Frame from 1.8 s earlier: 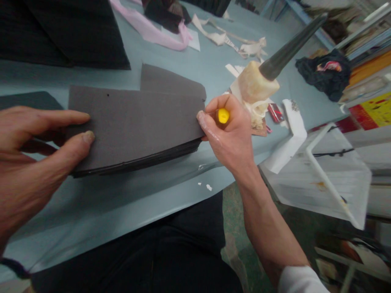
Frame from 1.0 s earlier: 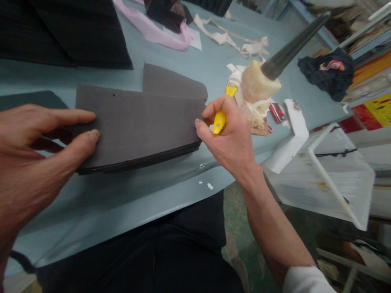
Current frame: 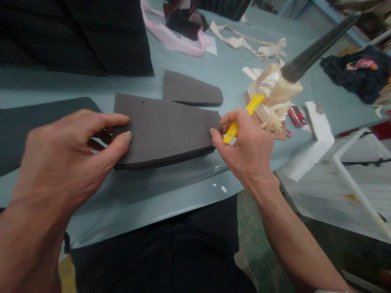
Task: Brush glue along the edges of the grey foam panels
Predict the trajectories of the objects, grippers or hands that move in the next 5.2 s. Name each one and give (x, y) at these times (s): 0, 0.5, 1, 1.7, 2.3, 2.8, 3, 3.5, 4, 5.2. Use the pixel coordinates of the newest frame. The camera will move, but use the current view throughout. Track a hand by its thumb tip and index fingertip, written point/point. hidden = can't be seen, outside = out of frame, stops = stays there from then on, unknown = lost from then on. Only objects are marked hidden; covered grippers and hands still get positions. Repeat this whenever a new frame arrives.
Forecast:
yellow-handled glue brush: (252, 107) (244, 110) (242, 112) (239, 113) (239, 113) (240, 112) (241, 114) (241, 113) (242, 116) hidden
left hand: (126, 132)/(128, 118) (124, 136)/(131, 123) (115, 135)/(133, 124) (113, 131)/(130, 126) (114, 136)/(130, 124) (122, 137)/(132, 129) (121, 136)/(129, 129) (121, 139)/(128, 127) (117, 136)/(122, 127) (186, 141)/(171, 111)
right hand: (217, 131)/(221, 125) (215, 134)/(212, 127) (215, 135)/(211, 129) (215, 135)/(210, 133) (215, 136)/(209, 133) (216, 136)/(209, 136) (216, 136)/(209, 136) (215, 134)/(209, 134) (214, 132)/(212, 133) unknown

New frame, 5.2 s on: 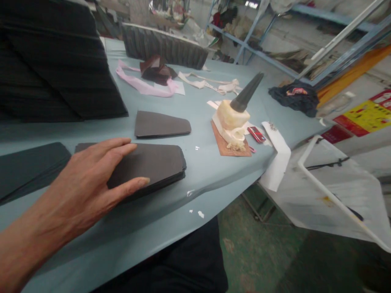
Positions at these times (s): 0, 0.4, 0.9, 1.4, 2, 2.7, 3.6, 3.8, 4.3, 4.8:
yellow-handled glue brush: hidden hidden hidden (219, 157) (215, 162) (214, 162) (211, 164) (210, 164) (213, 165) (210, 164)
left hand: (143, 178)/(137, 150) (146, 188)/(144, 145) unknown

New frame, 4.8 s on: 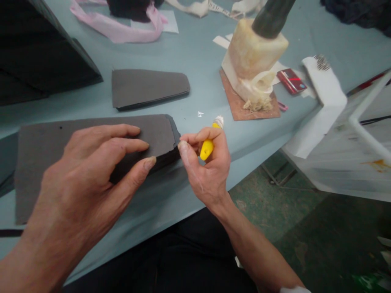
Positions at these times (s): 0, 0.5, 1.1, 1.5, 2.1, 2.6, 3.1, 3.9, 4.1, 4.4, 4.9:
yellow-handled glue brush: (212, 137) (208, 135) (207, 135) stops
left hand: (147, 161)/(146, 149) (150, 162)/(147, 150) (163, 155)/(154, 147) (165, 152)/(157, 147) (162, 149)/(157, 147) (159, 148)/(156, 151) (159, 149)/(157, 152) (163, 152)/(156, 145) (162, 152)/(155, 143) (161, 153)/(156, 145) (161, 149)/(158, 144)
right hand: (178, 144)/(193, 142) (177, 143)/(192, 141) (177, 143)/(190, 141) (176, 142)/(191, 143) (176, 142)/(192, 143) (176, 142)/(192, 142) (175, 141)/(191, 141) (176, 139)/(193, 142) (176, 139)/(193, 142) (176, 139)/(192, 142) (167, 140)/(189, 138)

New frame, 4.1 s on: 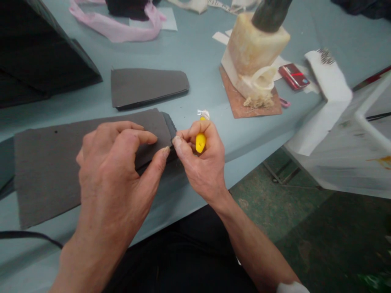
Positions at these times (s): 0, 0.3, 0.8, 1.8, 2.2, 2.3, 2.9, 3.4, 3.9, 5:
yellow-handled glue brush: (202, 131) (202, 132) (203, 131) (198, 121) (197, 123) (196, 123) (196, 121) (197, 118) (197, 116) (193, 89)
left hand: (160, 150)/(154, 141) (160, 152)/(155, 143) (159, 148)/(157, 143) (159, 155)/(156, 138) (155, 158)/(163, 139) (157, 158)/(163, 136) (157, 146)/(156, 123) (147, 143)/(151, 122) (148, 143)/(150, 122) (127, 145)/(115, 116)
right hand: (174, 138)/(191, 140) (174, 137)/(190, 140) (165, 138)/(187, 136) (171, 140)/(177, 130) (170, 138)/(178, 134) (169, 138)/(178, 134) (169, 140)/(177, 137) (169, 142)/(173, 140) (169, 142)/(173, 138) (130, 129)/(146, 127)

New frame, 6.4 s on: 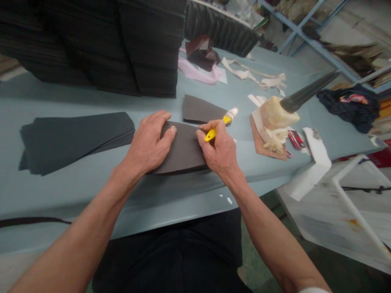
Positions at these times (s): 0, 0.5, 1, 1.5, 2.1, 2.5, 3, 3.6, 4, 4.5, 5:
yellow-handled glue brush: (222, 125) (223, 122) (228, 126) (225, 127) (224, 125) (225, 123) (266, 127) (302, 146) (293, 147) (287, 147) (289, 148)
left hand: (173, 127)/(172, 114) (161, 172)/(151, 126) (160, 156)/(161, 128) (157, 148)/(163, 132) (190, 135)/(187, 120) (198, 137)/(182, 108) (209, 136)/(200, 120) (271, 189)/(261, 190) (256, 187)/(250, 193) (246, 185)/(244, 195) (246, 179)/(239, 187)
right hand: (199, 131)/(204, 130) (198, 130)/(204, 128) (199, 135)/(206, 130) (199, 137)/(204, 133) (197, 135)/(203, 131) (197, 132)/(204, 126) (230, 127)/(242, 120) (255, 140)/(275, 136) (251, 145)/(267, 143) (250, 148)/(262, 152) (250, 153)/(264, 157)

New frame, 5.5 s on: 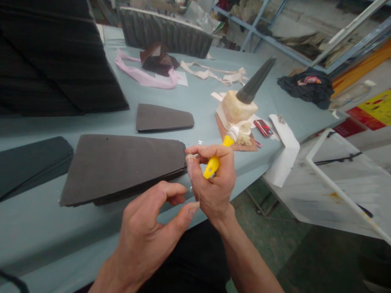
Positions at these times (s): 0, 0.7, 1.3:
left hand: (189, 197)/(184, 201) (192, 199)/(195, 208) (32, 80)/(103, 102)
right hand: (189, 158)/(200, 158) (190, 156)/(199, 154) (189, 157)/(192, 158)

